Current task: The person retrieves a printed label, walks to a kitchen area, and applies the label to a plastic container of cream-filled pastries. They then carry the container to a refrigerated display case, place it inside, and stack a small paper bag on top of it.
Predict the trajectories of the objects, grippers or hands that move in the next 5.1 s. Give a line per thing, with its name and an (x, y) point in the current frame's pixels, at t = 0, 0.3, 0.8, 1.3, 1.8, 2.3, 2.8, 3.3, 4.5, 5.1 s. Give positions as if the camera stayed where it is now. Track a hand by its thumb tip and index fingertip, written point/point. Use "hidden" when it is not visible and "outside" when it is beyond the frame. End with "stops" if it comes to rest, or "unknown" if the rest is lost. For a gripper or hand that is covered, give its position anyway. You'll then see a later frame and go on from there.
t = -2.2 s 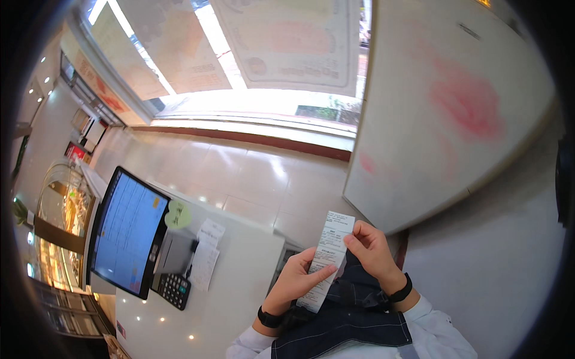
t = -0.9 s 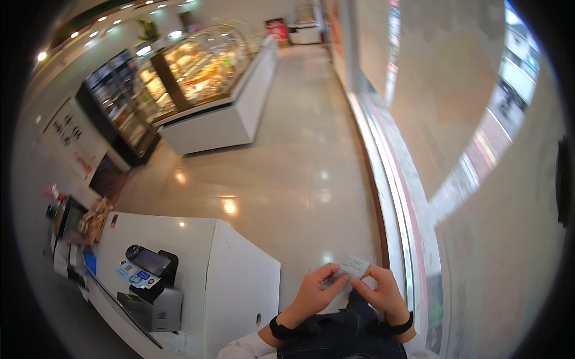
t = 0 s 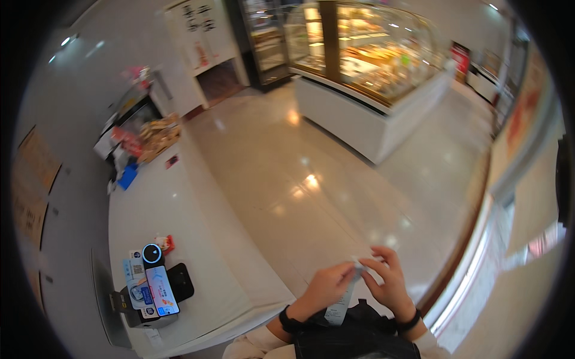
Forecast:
strip of printed labels with blue backing: (343, 296) (309, 235) (267, 174) (238, 126) (215, 135) (206, 92) (206, 77) (211, 58) (198, 54) (194, 54)
left hand: (352, 273)/(356, 264) (306, 223)/(305, 220) (257, 169)/(253, 171) (234, 119)/(234, 121) (213, 133)/(212, 136) (205, 90)/(204, 92) (205, 76)/(205, 77) (211, 57)/(211, 57) (198, 55)/(198, 55) (194, 55)/(194, 55)
right hand: (365, 274)/(366, 257) (392, 248)/(395, 241) (300, 127)/(299, 128) (351, 172)/(353, 175) (282, 117)/(284, 119) (257, 98)/(259, 100) (251, 88)/(252, 89) (214, 52)/(216, 49) (198, 53)/(198, 52) (194, 53)/(194, 53)

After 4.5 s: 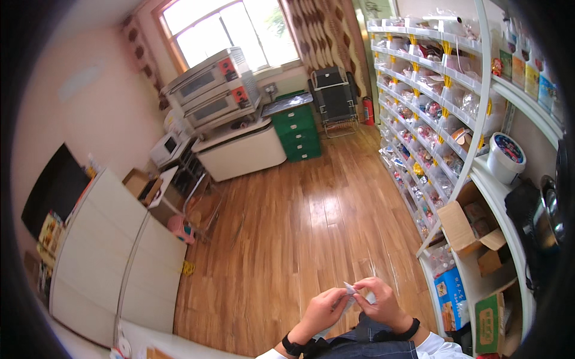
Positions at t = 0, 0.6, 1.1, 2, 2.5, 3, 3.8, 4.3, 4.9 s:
strip of printed labels with blue backing: (348, 296) (329, 166) (335, 105) (349, 79) (376, 74) (410, 78) (458, 88) (493, 101) (525, 126)
small white sticker label: hidden hidden hidden (356, 76) (399, 93) (418, 86) (473, 104) (502, 115) (538, 144)
left hand: (347, 298)/(346, 292) (327, 165)/(327, 164) (335, 107)/(336, 105) (349, 77)/(349, 79) (376, 73)/(376, 74) (401, 77)/(402, 79) (461, 87)/(461, 90) (496, 100)/(497, 101) (529, 124)/(528, 128)
right hand: (354, 296)/(356, 288) (331, 156)/(331, 154) (338, 102)/(339, 98) (357, 76)/(358, 77) (398, 92)/(397, 94) (417, 84)/(418, 87) (473, 103)/(474, 105) (502, 115)/(504, 117) (539, 143)/(539, 145)

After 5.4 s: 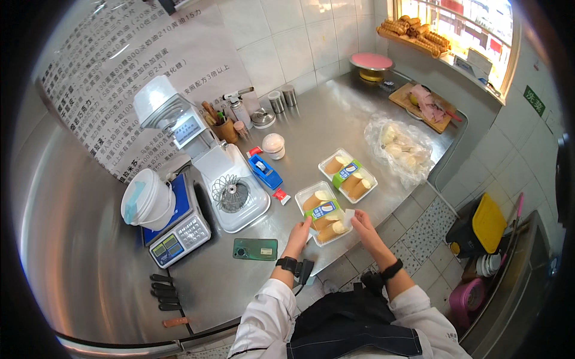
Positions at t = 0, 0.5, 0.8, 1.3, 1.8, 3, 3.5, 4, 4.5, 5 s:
strip of printed labels with blue backing: (310, 279) (313, 282) (315, 285) (306, 284) (284, 317) hidden (223, 279) stops
small white sticker label: (349, 217) (334, 205) (322, 170) (279, 190) (255, 219) hidden hidden hidden hidden hidden
plastic container of cream pastries with green band: (323, 213) (306, 204) (255, 229) (232, 232) (210, 267) (307, 223) (310, 225) (309, 220) stops
folded blue label backing strip: (134, 199) (134, 199) (134, 199) (134, 199) (134, 199) (134, 199) (134, 199) (134, 204) (142, 198) (247, 204)
left hand: (310, 218)/(311, 230) (291, 224)/(289, 224) (238, 247)/(243, 237) (250, 223)/(255, 212) (242, 262)/(250, 251) (287, 234)/(284, 232) (208, 236)/(208, 231) (132, 235)/(122, 218) (131, 198)/(136, 196) (235, 196)/(233, 187)
right hand: (352, 218)/(352, 210) (337, 204)/(328, 195) (325, 175)/(329, 163) (284, 199)/(295, 183) (266, 227)/(268, 214) (318, 217)/(312, 215) (322, 224)/(325, 227) (342, 197)/(337, 192) (322, 188)/(314, 184) (257, 205)/(238, 173)

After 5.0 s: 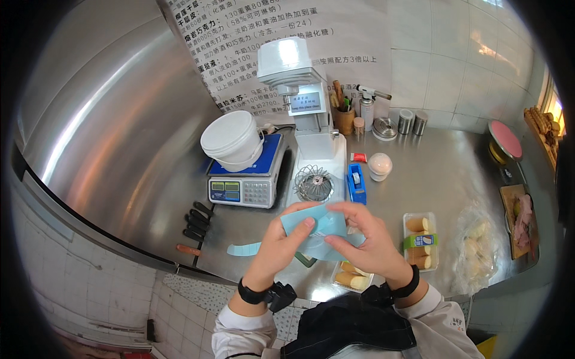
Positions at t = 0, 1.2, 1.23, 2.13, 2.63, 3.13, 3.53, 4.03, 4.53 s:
plastic container of cream pastries with green band: (420, 241) (420, 241) (420, 241) (420, 241) (420, 241) (413, 243) (406, 247) (339, 239) (251, 274)
folded blue label backing strip: (319, 229) (316, 269) (317, 269) (318, 256) (318, 257) (324, 254) (333, 251) (342, 240) (357, 220)
small white sticker label: hidden hidden hidden hidden hidden (442, 236) (441, 235) (394, 224) (356, 268)
left hand: (313, 219)/(317, 204) (305, 272)/(305, 236) (305, 268)/(308, 238) (313, 263)/(306, 234) (306, 264)/(305, 241) (341, 266)/(347, 251) (344, 254)/(349, 245) (315, 230)/(326, 224) (262, 239)/(285, 212)
right hand: (326, 242)/(330, 203) (334, 280)/(333, 276) (335, 281)/(334, 277) (328, 282)/(329, 274) (401, 250)/(413, 239) (425, 238)/(441, 235) (418, 243)/(439, 238) (395, 239)/(403, 216) (361, 260)/(356, 260)

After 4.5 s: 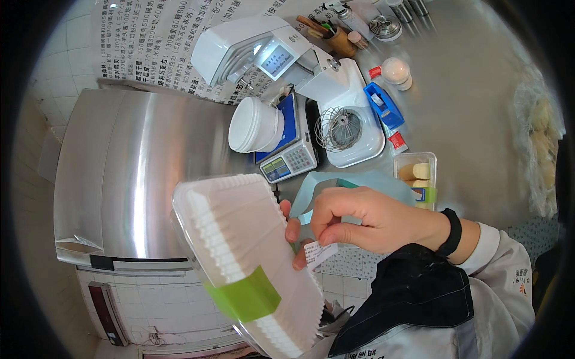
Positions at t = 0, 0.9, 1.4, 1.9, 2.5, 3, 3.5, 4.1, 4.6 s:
plastic container of cream pastries with green band: (249, 267) (276, 280) (289, 268) (354, 211) (411, 190) (412, 194) (410, 185) stops
folded blue label backing strip: (337, 184) (346, 265) (328, 222) (338, 211) (346, 202) (356, 201) (416, 288) (505, 337) hidden
small white sticker label: (320, 254) (325, 284) hidden hidden hidden hidden hidden hidden hidden
left hand: (229, 246)/(261, 206) (261, 239)/(285, 213) (273, 236)/(294, 213) (322, 212)/(328, 204) (369, 204)/(365, 191) (354, 224)/(355, 211) (415, 296)/(437, 274) (507, 323)/(513, 320) unknown
right hand: (325, 245)/(324, 242) (328, 271)/(328, 274) (321, 254)/(312, 213) (381, 189)/(360, 202) (420, 181)/(424, 172) (418, 190)/(442, 171) (410, 307)/(421, 269) unknown

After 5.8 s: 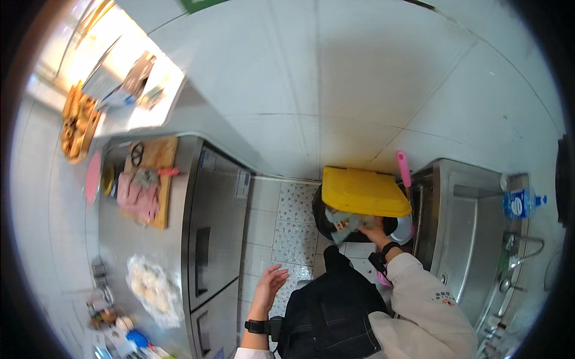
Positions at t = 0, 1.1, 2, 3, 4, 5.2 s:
yellow trash bin lid: (364, 192) (313, 239) stops
left hand: (276, 271)/(282, 265) outside outside outside outside outside
right hand: (360, 228)/(372, 217) outside/(243, 358) outside outside outside outside/(152, 355)

